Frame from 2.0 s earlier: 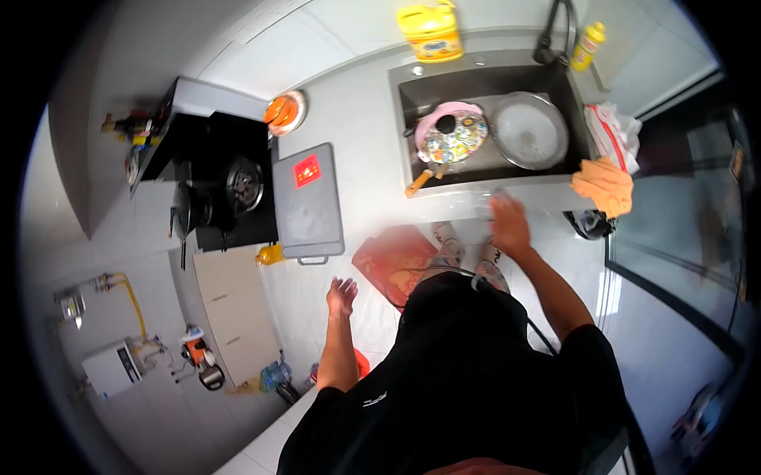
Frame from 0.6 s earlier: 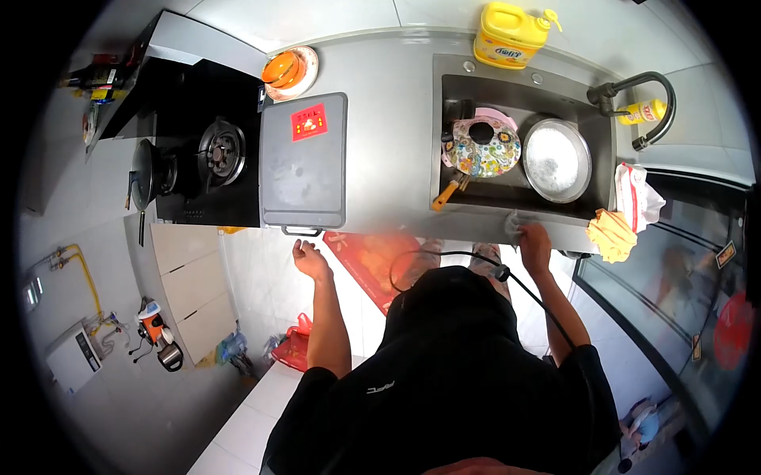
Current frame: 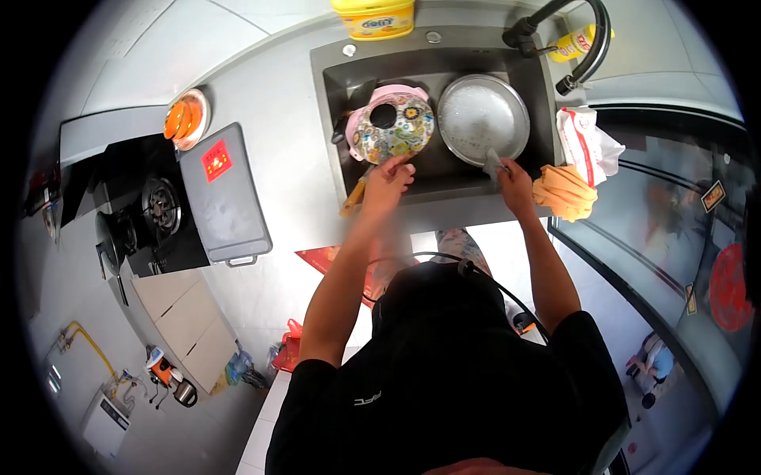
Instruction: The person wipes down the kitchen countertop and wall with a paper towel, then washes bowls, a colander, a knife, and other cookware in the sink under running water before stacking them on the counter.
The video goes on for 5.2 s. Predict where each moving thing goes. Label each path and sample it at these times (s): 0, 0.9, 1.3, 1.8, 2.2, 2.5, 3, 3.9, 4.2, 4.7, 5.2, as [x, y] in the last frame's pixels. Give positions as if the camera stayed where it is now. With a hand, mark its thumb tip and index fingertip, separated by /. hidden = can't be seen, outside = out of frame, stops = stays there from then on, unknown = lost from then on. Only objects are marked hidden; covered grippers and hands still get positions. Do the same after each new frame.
gray dishcloth: [492, 163] [501, 135] [470, 91] [459, 145] hidden hidden hidden [450, 134] [486, 113] [488, 101] [532, 137]
left hand: [406, 166]/[406, 158] [461, 141]/[456, 146] [462, 141]/[460, 143] [456, 146]/[454, 148] [457, 149]/[454, 151] [455, 152]/[452, 157] [457, 153]/[455, 157] [457, 150]/[457, 155] [460, 151]/[454, 153] [493, 176]/[488, 171] [518, 168]/[513, 169]
right hand: [498, 170]/[499, 161] [506, 142]/[504, 136] [467, 100]/[466, 91] [465, 145]/[462, 144] [501, 139]/[501, 135] [460, 146]/[457, 145] [477, 148]/[475, 146] [457, 136]/[454, 132] [488, 133]/[487, 131] [497, 114]/[498, 110] [535, 136]/[534, 137]

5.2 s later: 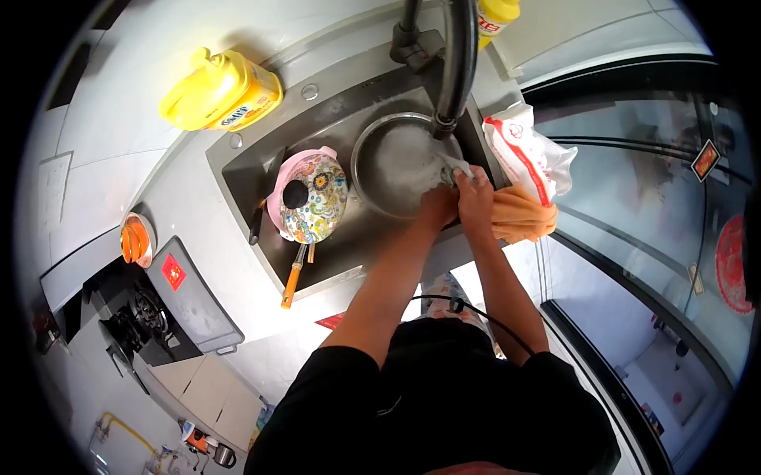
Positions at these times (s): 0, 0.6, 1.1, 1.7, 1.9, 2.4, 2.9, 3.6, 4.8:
large stainless steel basin: [405, 165] [428, 160] [414, 158] [386, 159] [383, 166] [385, 172] [399, 166] [382, 169] [419, 184]
gray dishcloth: [454, 170] [420, 157] [399, 151] [426, 71] [427, 85] [403, 104] [383, 121] hidden hidden
dark faucet lever: hidden hidden hidden [429, 66] [426, 76] hidden hidden [413, 60] hidden
left hand: [456, 202]/[452, 201] [423, 183]/[417, 180] [390, 169]/[384, 175] [357, 169]/[363, 178] [357, 173]/[362, 172] [358, 172]/[361, 169] [368, 150]/[385, 146] [333, 184]/[350, 177] [421, 209]/[410, 210]
right hand: [456, 170]/[458, 168] [422, 181]/[426, 156] [406, 166]/[407, 147] [443, 66]/[445, 52] [444, 85]/[443, 70] [407, 138]/[398, 142] [381, 158]/[379, 140] [440, 149]/[421, 159] [414, 158]/[429, 151]

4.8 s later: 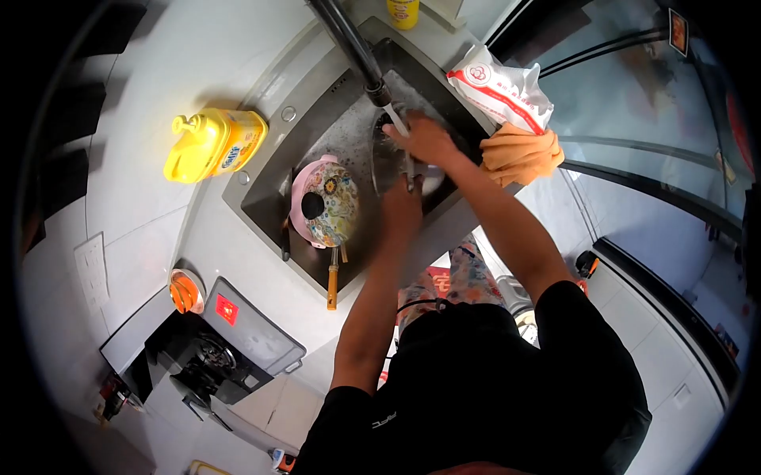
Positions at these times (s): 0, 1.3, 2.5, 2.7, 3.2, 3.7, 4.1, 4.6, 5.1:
large stainless steel basin: [410, 157] [376, 149] [372, 139] [372, 136] [368, 147] [360, 152] [355, 153] [345, 155] [349, 159]
left hand: [419, 178]/[412, 183] [365, 203]/[349, 189] [358, 189]/[353, 181] [368, 192]/[361, 189] [352, 196]/[350, 192] [336, 199]/[333, 193] [345, 202]/[340, 193] [318, 170]/[290, 164] [363, 140]/[335, 134]
right hand: [394, 134]/[408, 124] [406, 192]/[404, 189] [417, 186]/[415, 182] [396, 198]/[393, 192] [408, 195]/[401, 191] [413, 184]/[408, 180] [411, 191]/[404, 186] [391, 216]/[376, 211] [378, 234]/[384, 233]

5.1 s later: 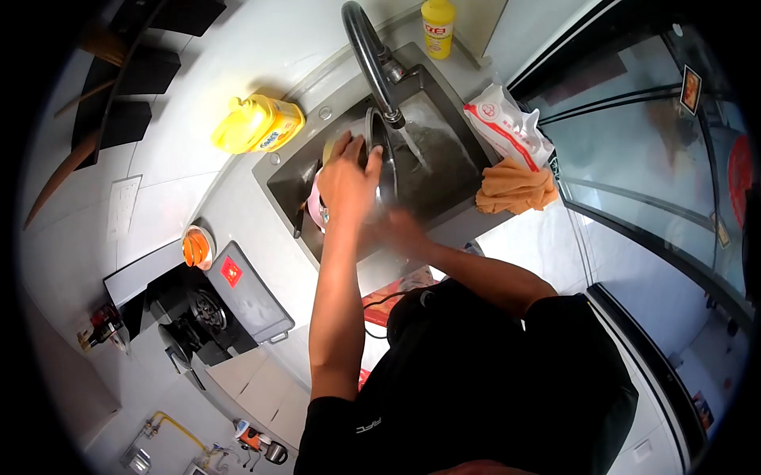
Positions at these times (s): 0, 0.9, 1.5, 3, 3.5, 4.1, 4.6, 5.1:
large stainless steel basin: [366, 164] [398, 182] [417, 173] [396, 183] [388, 165] [372, 148] [373, 149] [364, 156]
gray dishcloth: hidden [421, 162] hidden [392, 171] [411, 177] [421, 180] [435, 175] [402, 191]
left hand: [378, 151]/[359, 142] [378, 220]/[376, 210] [392, 220]/[393, 218] [385, 220]/[387, 216] [364, 210]/[352, 195] [356, 196]/[338, 181] [368, 194]/[362, 183] [350, 195]/[325, 177]
right hand: [378, 229]/[383, 229] [427, 169]/[431, 163] [375, 180]/[363, 173] [404, 177]/[402, 170] [411, 184]/[410, 169] [423, 166]/[421, 164] [432, 158]/[432, 150] [395, 182]/[397, 186]

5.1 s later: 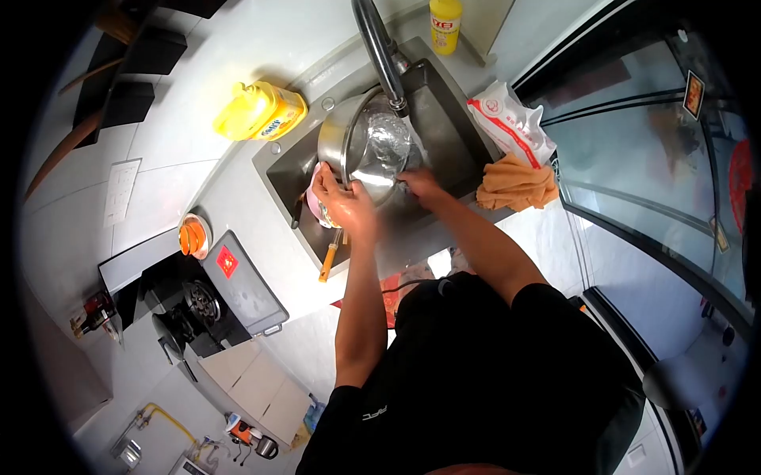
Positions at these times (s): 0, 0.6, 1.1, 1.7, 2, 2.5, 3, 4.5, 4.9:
large stainless steel basin: [366, 146] [352, 160] [341, 168] [303, 196] [280, 218] [237, 315] stops
gray dishcloth: [402, 184] [416, 173] [428, 163] [429, 166] [433, 167] [379, 199] hidden hidden hidden
floral pot lid with black knob: [327, 209] [327, 209] [327, 209] [327, 209] [327, 209] [327, 209] [334, 200] [329, 201] [280, 232]
cleaver with dark handle: [301, 192] [301, 192] [301, 192] [301, 192] [301, 192] [301, 192] [301, 192] [251, 234] [232, 260]
left hand: [350, 184]/[325, 165] [357, 211]/[352, 218] [319, 224]/[312, 217] [300, 250]/[296, 258] [281, 273]/[281, 281] [259, 336]/[260, 333] [257, 335]/[260, 331] [257, 297]/[256, 287] [252, 322]/[250, 307]
right hand: [396, 175]/[398, 179] [369, 192]/[370, 201] [427, 158]/[426, 158] [424, 155]/[419, 151] [425, 156]/[423, 154] [364, 189]/[369, 183] [318, 203]/[315, 178] [306, 217]/[295, 191] [259, 256]/[248, 238]

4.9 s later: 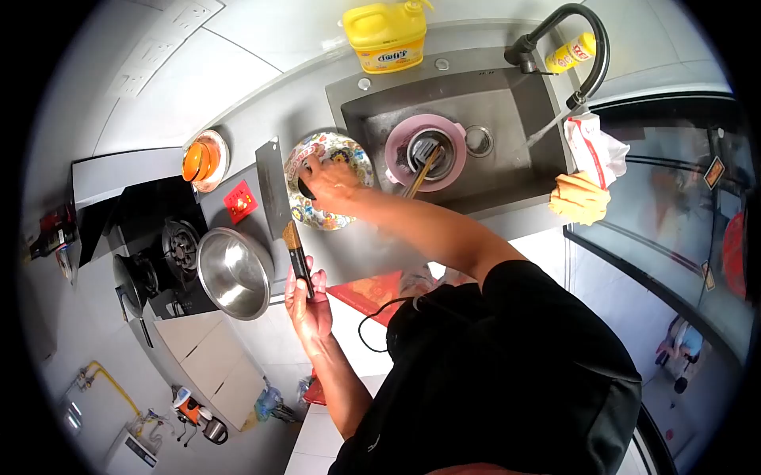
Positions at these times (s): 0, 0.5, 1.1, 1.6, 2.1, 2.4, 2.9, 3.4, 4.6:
gray dishcloth: hidden hidden [509, 154] [495, 157] [506, 144] [505, 141] [549, 131] [501, 148] [514, 164]
floral pot lid with black knob: [328, 180] [308, 189] stops
cleaver with dark handle: [276, 194] [328, 172] [502, 145] [503, 151] [498, 153] [503, 155] [508, 145] [512, 155] [495, 150]
left hand: [300, 283]/[295, 262] [366, 250]/[361, 232] [507, 193]/[499, 185] [504, 197]/[496, 188] [497, 193]/[490, 184] [502, 194]/[496, 184] [479, 157]/[476, 149] [484, 170]/[482, 164] [466, 174]/[459, 165]
right hand: [317, 197]/[310, 170] [350, 178]/[353, 168] [512, 162]/[511, 152] [505, 155]/[503, 151] [502, 142]/[501, 140] [506, 137]/[507, 136] [549, 129]/[547, 127] [500, 147]/[501, 143] [518, 158]/[515, 156]

